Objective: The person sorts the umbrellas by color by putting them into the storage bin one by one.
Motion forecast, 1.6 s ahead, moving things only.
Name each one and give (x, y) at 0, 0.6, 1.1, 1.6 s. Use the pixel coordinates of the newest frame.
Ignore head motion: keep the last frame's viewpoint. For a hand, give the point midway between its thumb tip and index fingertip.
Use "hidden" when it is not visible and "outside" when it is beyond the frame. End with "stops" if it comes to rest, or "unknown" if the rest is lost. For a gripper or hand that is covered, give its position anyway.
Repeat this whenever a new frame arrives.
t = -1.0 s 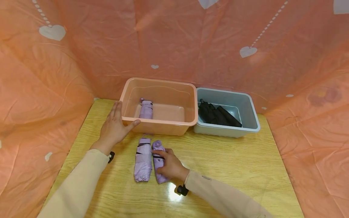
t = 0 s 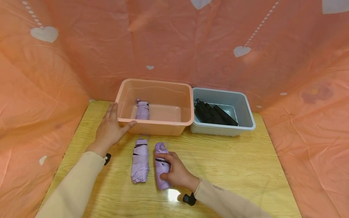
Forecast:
purple folded umbrella with yellow tag: (162, 167) (166, 160) (169, 143) (166, 105)
right hand: (156, 166) (158, 159) (163, 145) (158, 105)

